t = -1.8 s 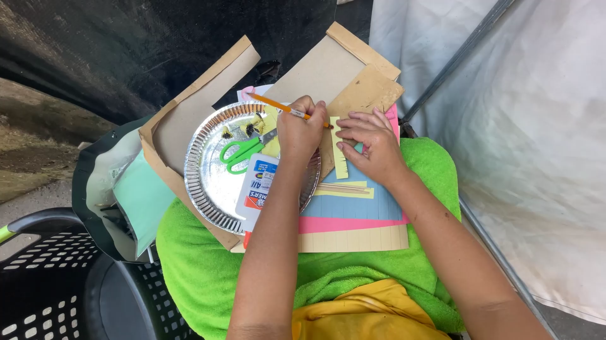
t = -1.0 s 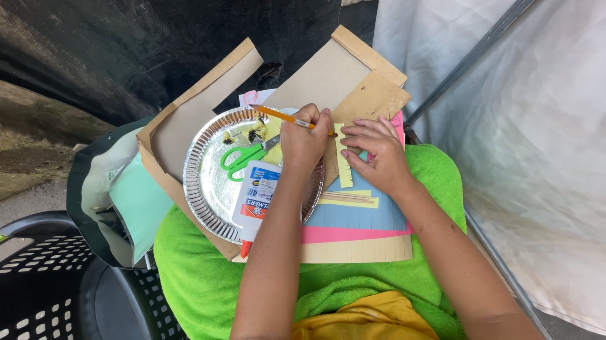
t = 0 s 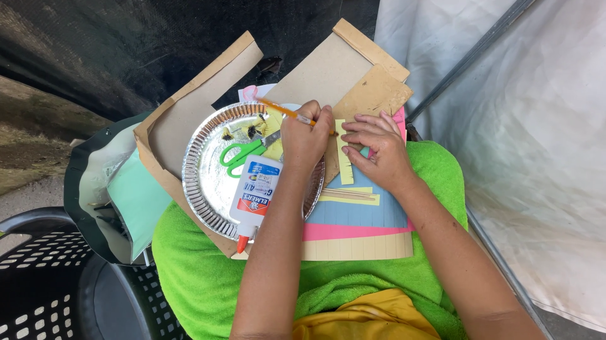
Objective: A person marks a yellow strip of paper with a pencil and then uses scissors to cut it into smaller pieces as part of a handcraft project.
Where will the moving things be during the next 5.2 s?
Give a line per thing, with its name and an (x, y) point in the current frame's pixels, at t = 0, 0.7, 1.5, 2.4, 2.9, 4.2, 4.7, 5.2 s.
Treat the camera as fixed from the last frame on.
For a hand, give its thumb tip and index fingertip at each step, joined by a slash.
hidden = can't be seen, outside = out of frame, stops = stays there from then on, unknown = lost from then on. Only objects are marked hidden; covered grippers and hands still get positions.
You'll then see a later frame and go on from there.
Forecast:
orange pencil: (294, 115) (291, 120) (294, 113) (292, 117) (294, 113) (269, 200) (278, 202) (358, 253)
white Elmer's glue bottle: (256, 195) (256, 195) (256, 195) (256, 195) (256, 195) (258, 186) (268, 184) (359, 228)
yellow paper strip: (344, 152) (342, 151) (336, 148) (337, 143) (327, 143) stops
left hand: (328, 106)/(322, 130) (321, 97)/(323, 120) (328, 106)/(322, 130) (326, 103)/(321, 127) (326, 106)/(321, 129) (274, 199)/(246, 176) (285, 201)/(258, 174) (358, 241)/(361, 214)

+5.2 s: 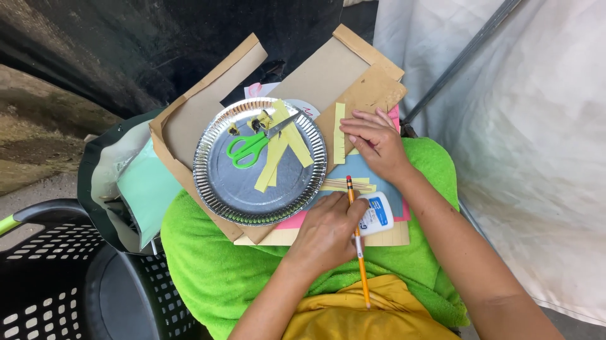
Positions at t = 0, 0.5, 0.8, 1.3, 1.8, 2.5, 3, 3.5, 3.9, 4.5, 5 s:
orange pencil: (358, 242) (305, 239) (225, 143) (235, 146) (235, 145) (229, 160) (239, 167) (234, 166) (235, 167) (239, 165) (243, 166)
white Elmer's glue bottle: (360, 217) (347, 212) stops
yellow paper strip: (297, 144) (297, 144) (298, 149) (292, 151) (291, 154) (288, 156) stops
left hand: (358, 231)/(362, 204) (329, 194)/(328, 181) (247, 118)/(277, 127) (262, 117)/(283, 127) (259, 120)/(281, 132) (275, 138)/(272, 160) (281, 146)/(276, 170) (280, 148)/(277, 173) (279, 149)/(277, 173) (282, 153)/(276, 175) (285, 155)/(278, 178)
right hand: (350, 136)/(341, 130) (343, 140)/(336, 128) (319, 160)/(304, 156) (312, 157)/(297, 150) (314, 157)/(302, 152) (297, 175)/(292, 154) (304, 161)/(291, 157) stops

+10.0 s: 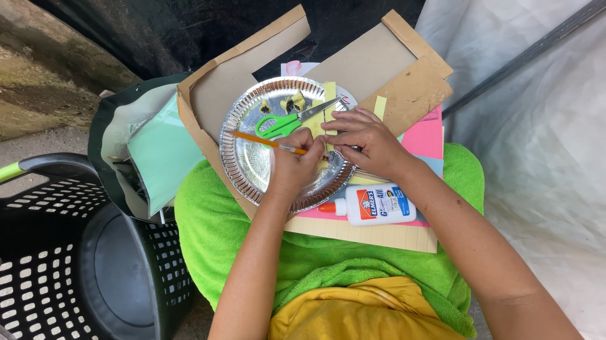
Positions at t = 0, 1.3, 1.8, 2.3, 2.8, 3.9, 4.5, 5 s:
orange pencil: (277, 145) (293, 203) (272, 126) (269, 127) (270, 134) (283, 133) (282, 130) (278, 133)
yellow paper strip: hidden (308, 134) (320, 150) (323, 147) stops
left hand: (324, 140)/(311, 160) (333, 162)/(331, 147) (308, 99)/(322, 118) (305, 101)/(321, 122) (314, 105)/(317, 127) (323, 112)/(315, 137) (324, 113)/(315, 138) (318, 109)/(316, 135)
right hand: (336, 147)/(325, 142) (334, 147)/(325, 136) (336, 147)/(329, 135) (337, 145)/(332, 127) (338, 144)/(340, 91) (331, 156)/(340, 92) (329, 159)/(335, 96) (329, 161)/(332, 102)

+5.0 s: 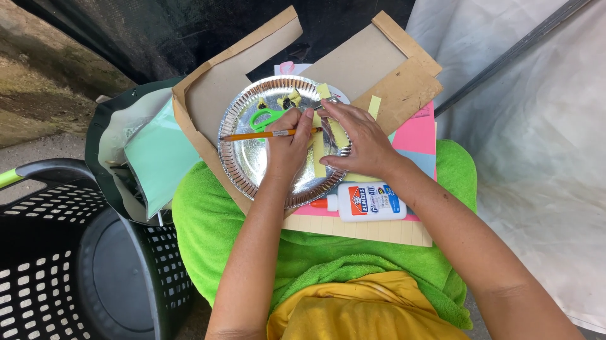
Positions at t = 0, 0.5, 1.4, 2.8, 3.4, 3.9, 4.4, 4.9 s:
left hand: (310, 109)/(309, 135) (316, 113)/(310, 138) (321, 113)/(310, 137) (324, 120)/(313, 137) (325, 118)/(313, 136) (324, 120)/(313, 138) (325, 121)/(313, 139) (327, 124)/(315, 142)
right hand: (323, 160)/(325, 103) (319, 164)/(316, 125) stops

